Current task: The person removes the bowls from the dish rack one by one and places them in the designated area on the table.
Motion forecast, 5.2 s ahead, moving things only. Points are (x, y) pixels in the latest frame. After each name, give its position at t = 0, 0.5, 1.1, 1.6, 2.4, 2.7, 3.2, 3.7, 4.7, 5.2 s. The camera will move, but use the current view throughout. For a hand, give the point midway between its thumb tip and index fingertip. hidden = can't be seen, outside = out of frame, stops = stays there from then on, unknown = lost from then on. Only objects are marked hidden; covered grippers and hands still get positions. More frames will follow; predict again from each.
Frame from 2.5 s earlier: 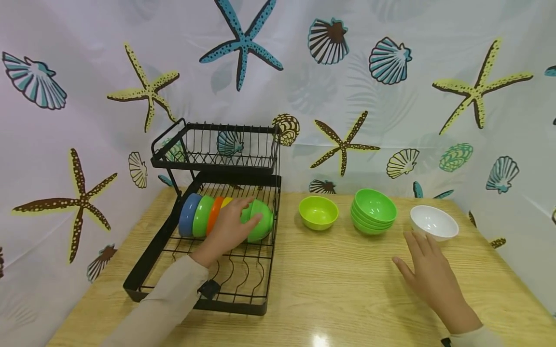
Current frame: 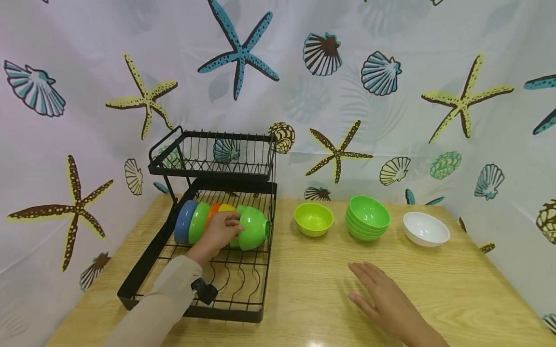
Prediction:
green plastic bowl: (253, 228) (250, 229) (251, 227) (257, 229) (282, 263) (292, 276) (309, 285) (310, 285) (325, 262) (359, 221)
left hand: (247, 218) (242, 218) (242, 215) (245, 220) (270, 252) (280, 266) (295, 288) (296, 294) (294, 281) (275, 273)
right hand: (346, 274) (347, 275) (352, 270) (355, 265) (345, 266) (341, 268) (331, 274) (330, 295) (344, 278) (366, 239)

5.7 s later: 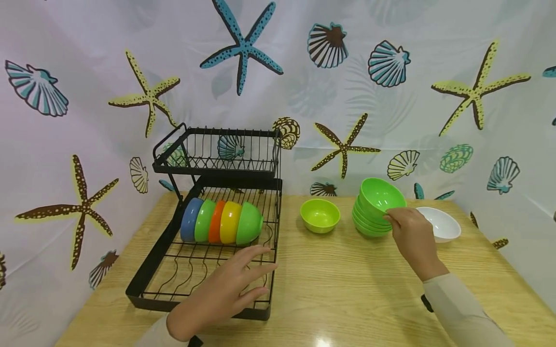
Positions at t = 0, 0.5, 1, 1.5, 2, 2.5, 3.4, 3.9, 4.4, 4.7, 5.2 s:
left hand: (276, 273) (276, 275) (277, 278) (278, 271) (276, 241) (275, 215) (255, 204) (253, 218) (250, 212) (246, 211) (244, 210)
right hand: (382, 213) (379, 216) (379, 217) (374, 219) (366, 240) (361, 252) (356, 264) stops

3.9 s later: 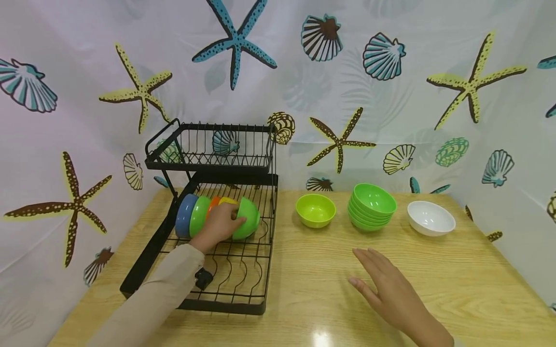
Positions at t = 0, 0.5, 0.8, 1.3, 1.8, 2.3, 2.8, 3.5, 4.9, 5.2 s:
green plastic bowl: (247, 218) (246, 219) (244, 220) (244, 218) (246, 218) (247, 219) (246, 226) (267, 255) (313, 266) (314, 267)
left hand: (248, 214) (245, 209) (241, 207) (239, 206) (240, 206) (242, 208) (245, 216) (263, 247) (302, 281) (301, 281)
right hand: (350, 260) (350, 262) (350, 262) (349, 263) (349, 264) (349, 263) (350, 260) (344, 253) (334, 280) (335, 281)

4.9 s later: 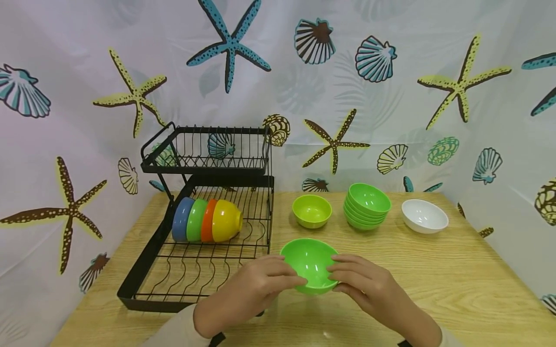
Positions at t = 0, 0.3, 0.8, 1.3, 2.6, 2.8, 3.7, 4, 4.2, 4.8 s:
green plastic bowl: (310, 265) (310, 266) (310, 267) (316, 261) (376, 189) (371, 195) stops
left hand: (299, 280) (298, 280) (298, 281) (295, 269) (259, 269) (259, 271) (260, 271) (259, 263) (256, 251) (237, 207)
right hand: (330, 278) (331, 279) (331, 281) (338, 273) (380, 200) (377, 204) (373, 209) (373, 211) (369, 219) (358, 243)

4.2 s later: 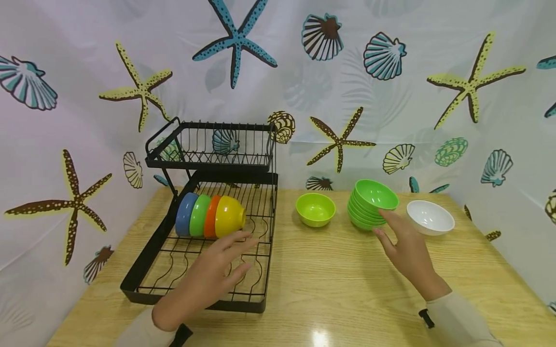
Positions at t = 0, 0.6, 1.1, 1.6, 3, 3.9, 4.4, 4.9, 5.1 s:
yellow plastic bowl: (229, 217) (229, 217) (229, 217) (231, 216) (233, 216) (236, 215) (236, 220) (239, 230) (245, 235)
left hand: (259, 248) (240, 204) (233, 202) (232, 207) (228, 209) (230, 205) (231, 211) (235, 224) (238, 228)
right hand: (374, 219) (362, 243) (359, 255) (355, 259) (357, 261) (356, 263) unknown

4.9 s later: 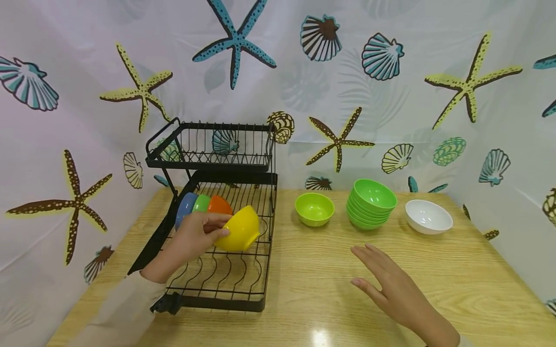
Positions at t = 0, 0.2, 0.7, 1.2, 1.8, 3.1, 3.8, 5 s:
yellow plastic bowl: (239, 229) (244, 234) (265, 253) (295, 274) (310, 278) (322, 250) stops
left hand: (234, 224) (238, 228) (257, 249) (282, 276) (294, 289) (261, 254) (249, 253) (240, 223)

